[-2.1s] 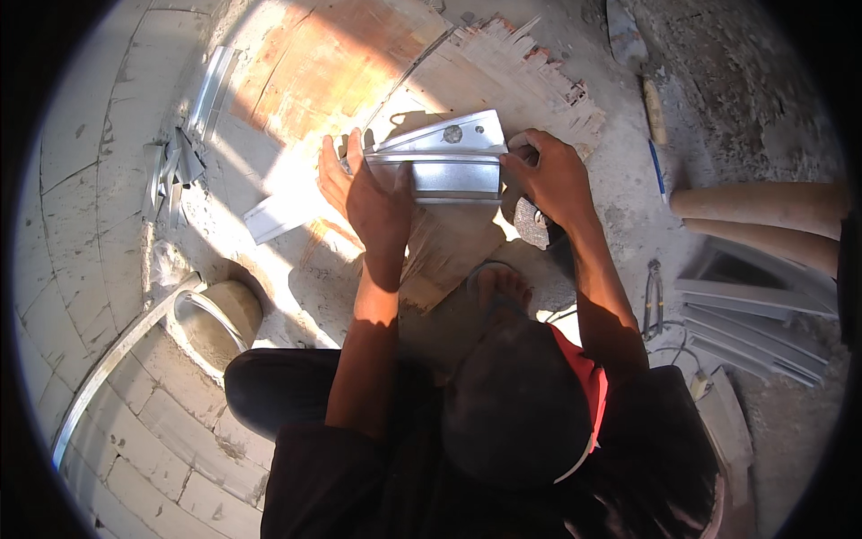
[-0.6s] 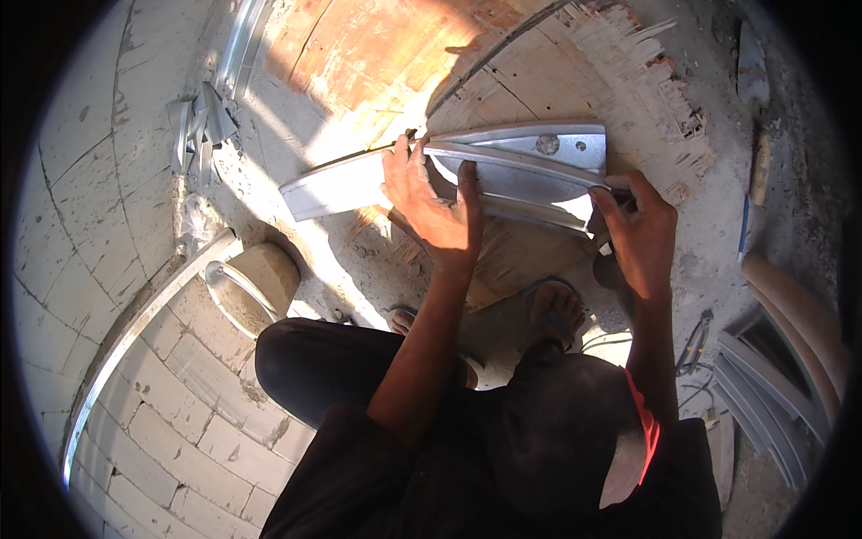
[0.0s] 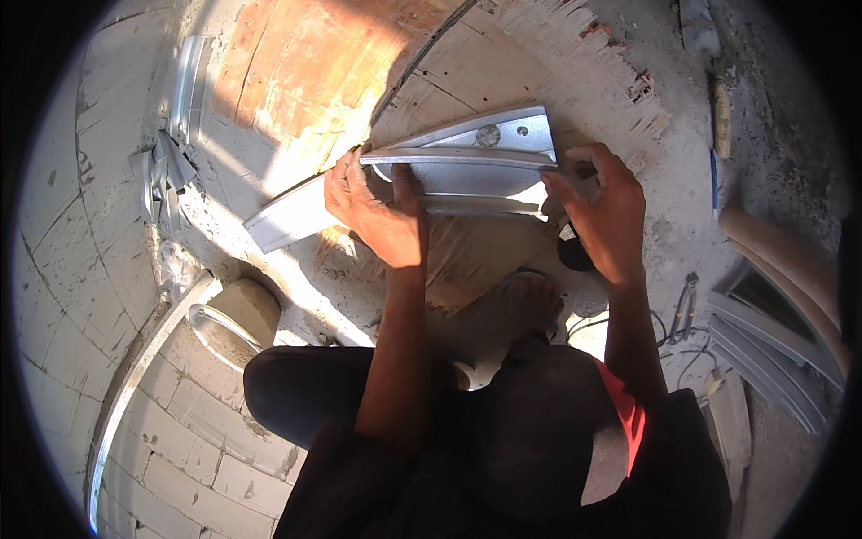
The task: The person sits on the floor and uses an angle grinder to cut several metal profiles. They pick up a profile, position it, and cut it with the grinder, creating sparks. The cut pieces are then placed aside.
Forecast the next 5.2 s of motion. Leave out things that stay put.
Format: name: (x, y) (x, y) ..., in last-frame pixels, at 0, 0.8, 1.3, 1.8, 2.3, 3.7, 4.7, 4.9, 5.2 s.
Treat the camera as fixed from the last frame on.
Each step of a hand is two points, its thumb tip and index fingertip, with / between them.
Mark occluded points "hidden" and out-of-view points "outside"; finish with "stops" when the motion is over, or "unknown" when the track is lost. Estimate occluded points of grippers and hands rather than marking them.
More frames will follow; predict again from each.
blue pen: (714, 182) (714, 182) (714, 182) (714, 182) (714, 182) (714, 182) (423, 145) (418, 139) (412, 143)
left hand: (402, 169)/(364, 149) (403, 167)/(375, 147) (404, 164)/(374, 149) (411, 169)/(372, 149) (408, 167)/(372, 145) (387, 160)/(352, 149) (413, 165)/(367, 151) stops
right hand: (555, 176)/(574, 162) (556, 182)/(567, 169) (560, 179)/(566, 169) (564, 176)/(567, 166) (565, 179)/(568, 169) (657, 174)/(664, 163) (455, 140)/(452, 130) (447, 135)/(444, 136) (444, 141)/(438, 140)

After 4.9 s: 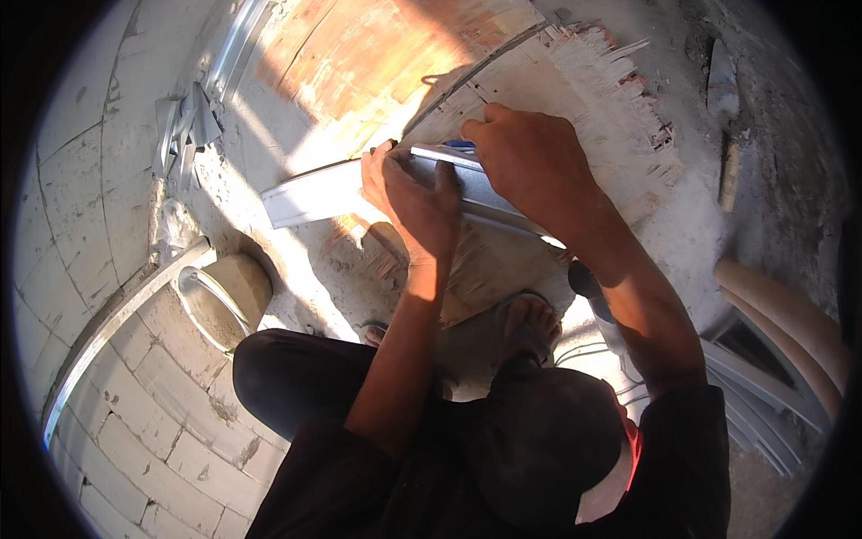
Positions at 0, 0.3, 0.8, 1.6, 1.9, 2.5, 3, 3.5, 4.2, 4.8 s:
short silver metal profile: (473, 187) (473, 190) (493, 192) (490, 190) (514, 160) (708, 192) (707, 192) (704, 206) stops
long silver metal profile: (408, 164) (408, 164) (408, 164) (408, 164) (396, 161) (406, 142) (395, 99) (441, 89) (469, 161) (469, 161)
blue pen: (461, 144) (454, 146) (574, 186) (488, 129) (494, 122) (689, 220) (704, 210) (704, 227) stops
angle grinder: (587, 286) (587, 286) (587, 286) (587, 286) (587, 286) (587, 286) (587, 286) (598, 266) (666, 302) (679, 351)
left hand: (445, 169)/(403, 149) (443, 170)/(405, 151) (439, 169)/(402, 146) (433, 164)/(371, 144) (355, 184)/(330, 198) (329, 157)/(349, 172) (311, 97)/(321, 97) (346, 67)/(341, 84) (637, 368)/(650, 340) (657, 393)/(661, 384)
right hand: (488, 146)/(485, 146) (484, 151)/(478, 149) (601, 200)/(593, 189) (507, 161)/(519, 143) (528, 138)/(536, 129) (696, 237)/(700, 233) (720, 216)/(730, 218) (588, 300)/(616, 279) (711, 330)/(691, 262) (728, 350)/(702, 300)

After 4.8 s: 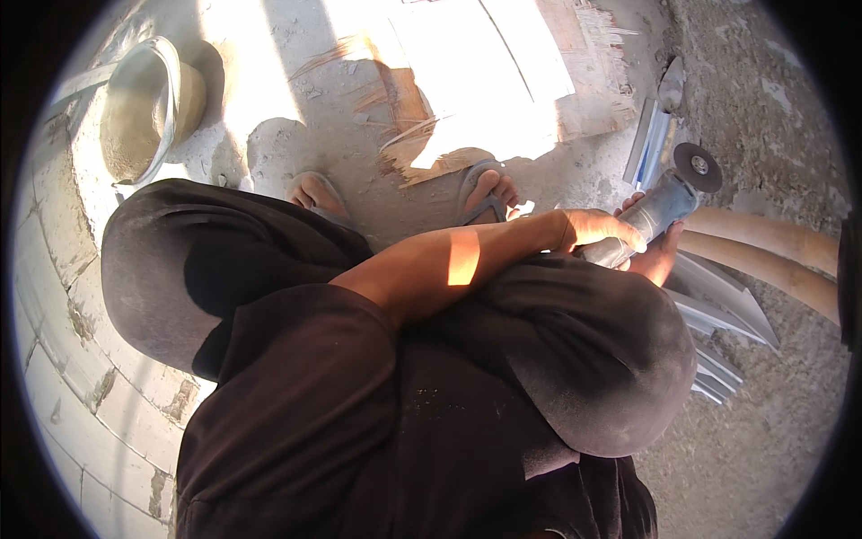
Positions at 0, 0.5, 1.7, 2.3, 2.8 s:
long silver metal profile: (519, 34) (519, 34) (494, 5) (532, 44) (531, 63)
angle grinder: (653, 210) (655, 202) (645, 206) (612, 187) (607, 177)
left hand: (641, 246)/(632, 255) (647, 236)/(638, 248) outside (487, 5)/outside (480, 8)/outside
right hand: (685, 223)/(655, 195) (683, 214)/(652, 191) (620, 220)/(626, 218) (593, 215)/(601, 202) (592, 208)/(602, 197)

